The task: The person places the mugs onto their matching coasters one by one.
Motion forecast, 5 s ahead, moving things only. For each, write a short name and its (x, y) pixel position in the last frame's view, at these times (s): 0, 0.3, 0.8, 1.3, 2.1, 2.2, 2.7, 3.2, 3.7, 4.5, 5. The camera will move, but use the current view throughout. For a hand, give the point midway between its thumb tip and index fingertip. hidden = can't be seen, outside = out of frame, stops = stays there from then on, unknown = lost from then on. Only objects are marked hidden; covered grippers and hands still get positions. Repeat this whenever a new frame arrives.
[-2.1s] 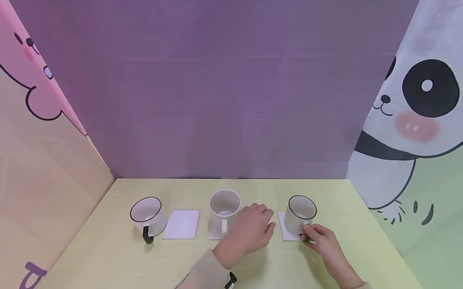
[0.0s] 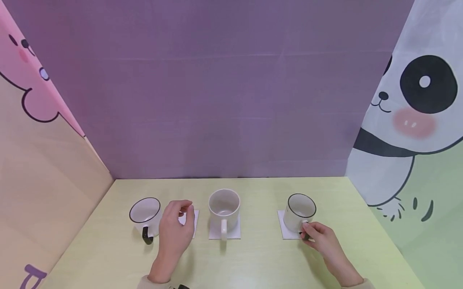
left hand: (186, 205) (174, 205) (154, 208) (136, 216) (144, 228) stops
right hand: (294, 225) (294, 225) (294, 225) (294, 224) (294, 225) (294, 225) (294, 225) (294, 225) (294, 225) (295, 214) (271, 208)

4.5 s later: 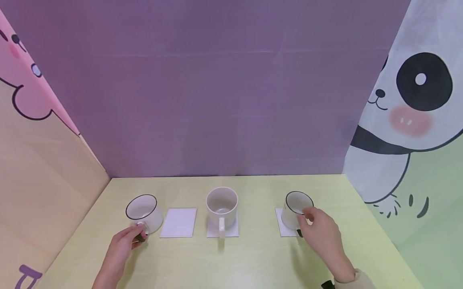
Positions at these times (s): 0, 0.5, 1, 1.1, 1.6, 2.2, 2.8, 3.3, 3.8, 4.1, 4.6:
right hand: (292, 212) (269, 206) (249, 203) (245, 203) (226, 200) (205, 199) (186, 205) (177, 212) (176, 217) (176, 219) (181, 223)

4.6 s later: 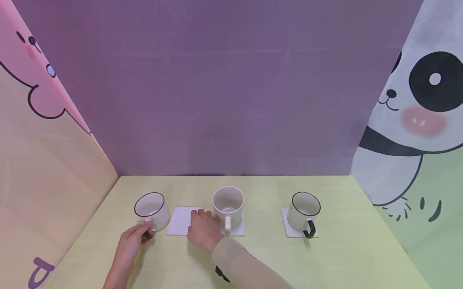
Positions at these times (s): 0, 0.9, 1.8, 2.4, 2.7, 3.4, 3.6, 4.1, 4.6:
white mug with black rim and handle: (153, 212) (153, 212) (153, 212) (153, 212) (153, 212) (153, 212) (152, 211) (154, 208) (161, 205)
left hand: (149, 224) (149, 224) (149, 224) (149, 224) (149, 224) (149, 224) (148, 223) (149, 216) (154, 213)

